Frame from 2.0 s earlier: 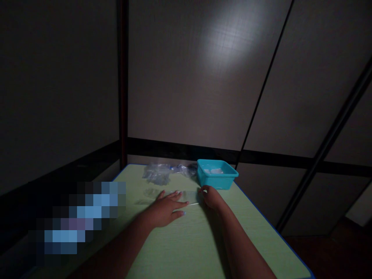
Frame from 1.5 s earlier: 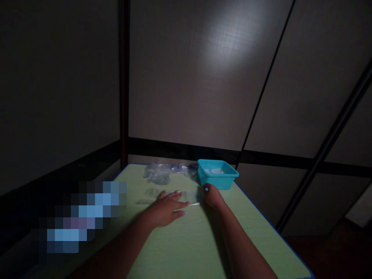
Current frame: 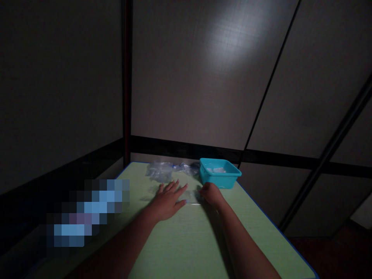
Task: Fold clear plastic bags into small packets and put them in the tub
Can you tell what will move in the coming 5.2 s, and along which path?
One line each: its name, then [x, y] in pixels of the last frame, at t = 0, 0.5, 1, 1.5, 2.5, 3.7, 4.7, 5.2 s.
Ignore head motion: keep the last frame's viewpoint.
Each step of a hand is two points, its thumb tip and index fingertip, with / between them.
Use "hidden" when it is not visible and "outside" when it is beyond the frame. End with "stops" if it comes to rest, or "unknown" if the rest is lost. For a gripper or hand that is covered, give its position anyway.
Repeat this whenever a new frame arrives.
left hand: [185, 202]/[187, 186] [182, 202]/[184, 186] [182, 203]/[187, 194] [186, 210]/[191, 202] [181, 204]/[181, 188] [179, 199]/[176, 187] [160, 190]/[159, 186] [164, 195]/[160, 194]
right hand: [201, 192]/[202, 195] [204, 194]/[202, 195] [205, 194]/[202, 194] [206, 189]/[203, 185] [192, 195]/[196, 185] [185, 196]/[189, 184] [182, 206]/[178, 197] [181, 205]/[176, 199]

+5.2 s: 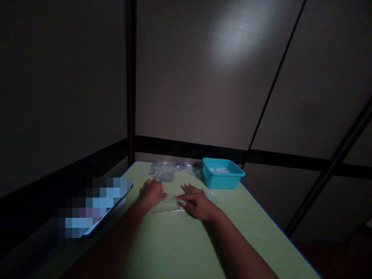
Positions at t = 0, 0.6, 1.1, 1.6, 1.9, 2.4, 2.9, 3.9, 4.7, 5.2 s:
left hand: [166, 194]/[163, 193] [164, 195]/[168, 195] [164, 197]/[169, 198] [164, 197]/[169, 199] [164, 197]/[169, 199] [173, 189]/[168, 196] [170, 185]/[168, 189] [172, 198]/[170, 200] [173, 191]/[168, 180] [173, 195]/[167, 180]

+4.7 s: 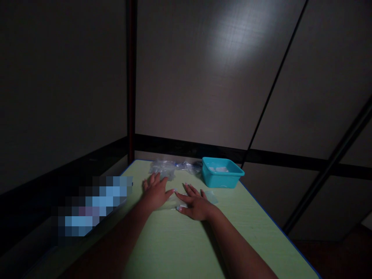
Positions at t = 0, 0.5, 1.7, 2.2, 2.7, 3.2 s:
left hand: [173, 189]/[168, 178] [173, 193]/[166, 179] [168, 192]/[167, 180] [166, 189]/[168, 177] [169, 190]/[173, 189] [171, 187]/[169, 186]

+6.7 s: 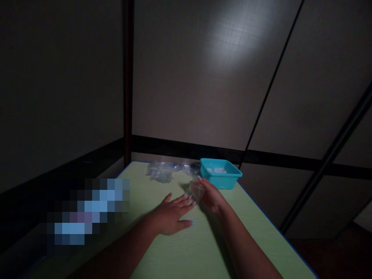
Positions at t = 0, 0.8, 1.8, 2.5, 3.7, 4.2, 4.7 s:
clear plastic bag: [193, 198] [191, 195] [190, 196] [193, 198] [181, 208] [180, 207] [181, 205]
right hand: [200, 179]/[196, 182] [190, 191]/[188, 193] [202, 179]/[194, 177] unknown

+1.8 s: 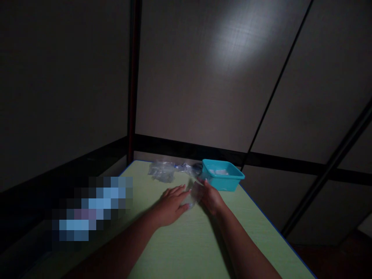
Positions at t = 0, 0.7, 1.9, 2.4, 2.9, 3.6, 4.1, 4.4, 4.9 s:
clear plastic bag: [192, 197] [195, 199] [183, 209] [182, 207] [183, 205] stops
left hand: [188, 206]/[191, 191] [188, 218]/[194, 202] [188, 208]/[193, 198] [174, 179]/[176, 180] [172, 177]/[177, 180] [177, 181]/[179, 185] [176, 181]/[178, 184] [177, 180]/[179, 184] [176, 180]/[176, 186]

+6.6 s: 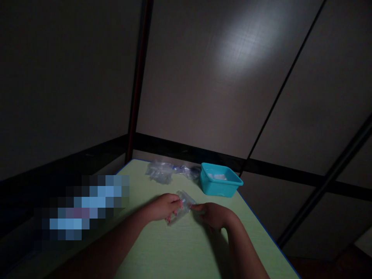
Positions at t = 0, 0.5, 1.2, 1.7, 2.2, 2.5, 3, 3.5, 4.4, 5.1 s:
left hand: [185, 201]/[180, 210] [182, 217]/[183, 210] [180, 218]/[182, 211] [180, 209]/[180, 202] [182, 217]/[185, 201] [183, 216]/[186, 197] [181, 215]/[181, 193] [181, 201]/[185, 190] [177, 217]/[187, 207] [177, 217]/[188, 204]
right hand: [204, 220]/[192, 207] [195, 216]/[192, 213] [182, 204]/[180, 192] [186, 209]/[185, 193] [183, 200]/[182, 188] [181, 205]/[181, 190] [179, 207]/[180, 193] [181, 202]/[181, 190] [203, 187]/[199, 188] [198, 189]/[193, 189]

